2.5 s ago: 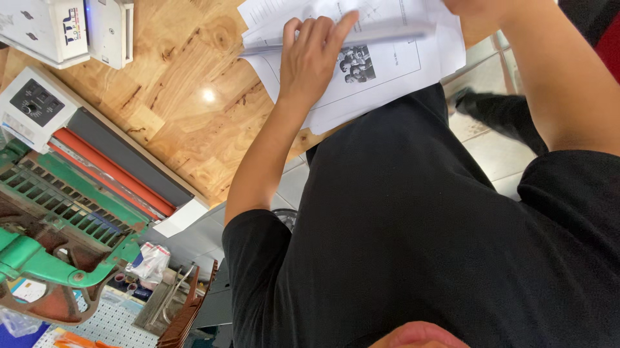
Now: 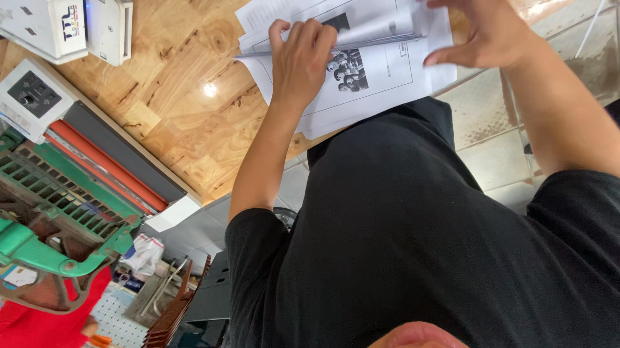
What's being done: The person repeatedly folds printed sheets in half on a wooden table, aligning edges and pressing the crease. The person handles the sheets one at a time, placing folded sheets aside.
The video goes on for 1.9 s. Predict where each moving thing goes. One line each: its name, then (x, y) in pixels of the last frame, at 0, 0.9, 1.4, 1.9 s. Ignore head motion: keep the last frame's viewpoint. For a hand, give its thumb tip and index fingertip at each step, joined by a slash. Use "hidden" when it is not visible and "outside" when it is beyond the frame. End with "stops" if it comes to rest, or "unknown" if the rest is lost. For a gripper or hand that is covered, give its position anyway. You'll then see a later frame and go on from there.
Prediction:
sheaf of printed sheets: (341, 34) (191, 138) (182, 152) (178, 153)
left hand: (329, 45)/(328, 44) (181, 163)/(173, 163) (175, 186)/(164, 186) (160, 173)/(156, 168)
right hand: (426, 59)/(423, 3) (244, 93)/(245, 92) unknown

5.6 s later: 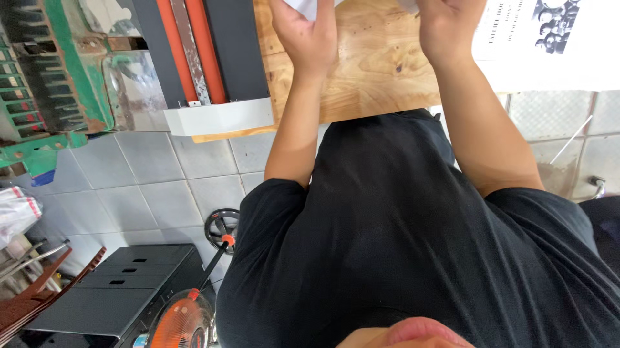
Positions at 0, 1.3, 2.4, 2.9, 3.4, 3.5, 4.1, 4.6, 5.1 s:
sheaf of printed sheets: (325, 4) (374, 6) (373, 26) (372, 12) (389, 32) (379, 23) (381, 27) (383, 28) (370, 26)
left hand: outside (386, 24)/outside (385, 26)/outside (385, 29)/outside (302, 20)/(295, 6) (301, 18)/(292, 13) (312, 50)/(296, 38) (315, 51)/(303, 39) (310, 47)/(293, 29)

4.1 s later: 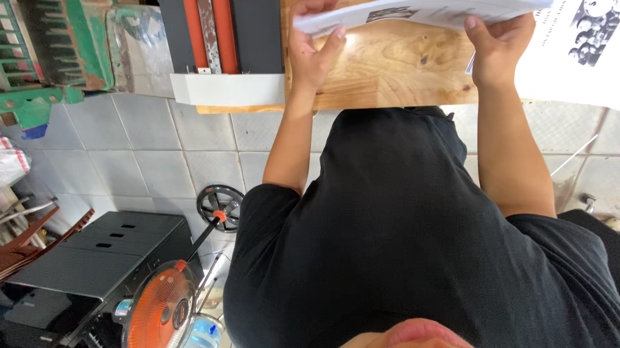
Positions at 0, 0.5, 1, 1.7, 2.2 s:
sheaf of printed sheets: (417, 13) (418, 15) (405, 11) (406, 4) (410, 1)
left hand: (339, 28)/(324, 12) (342, 30)/(331, 15) (338, 24)/(322, 2) (335, 20)/outside (332, 17)/outside
right hand: (472, 21)/(490, 0) (479, 22)/outside (491, 13)/outside (502, 10)/outside (504, 8)/outside

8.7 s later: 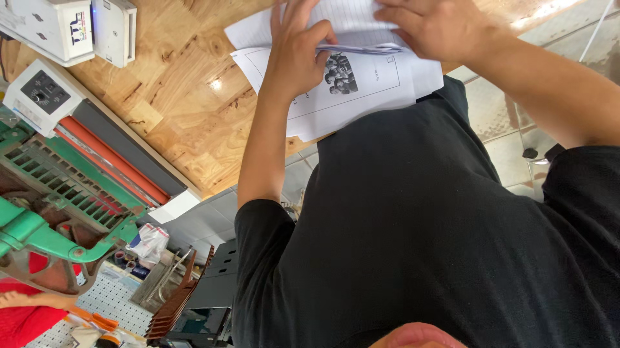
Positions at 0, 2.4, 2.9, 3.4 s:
sheaf of printed sheets: (344, 34) (368, 42) (363, 36) (360, 31)
left hand: (327, 51)/(327, 44) (330, 54)/(340, 52) (331, 52)/(342, 42) (327, 54)/(341, 37)
right hand: (391, 31)/(384, 15) (416, 36)/(408, 8) (411, 35)/(402, 8) (406, 36)/outside

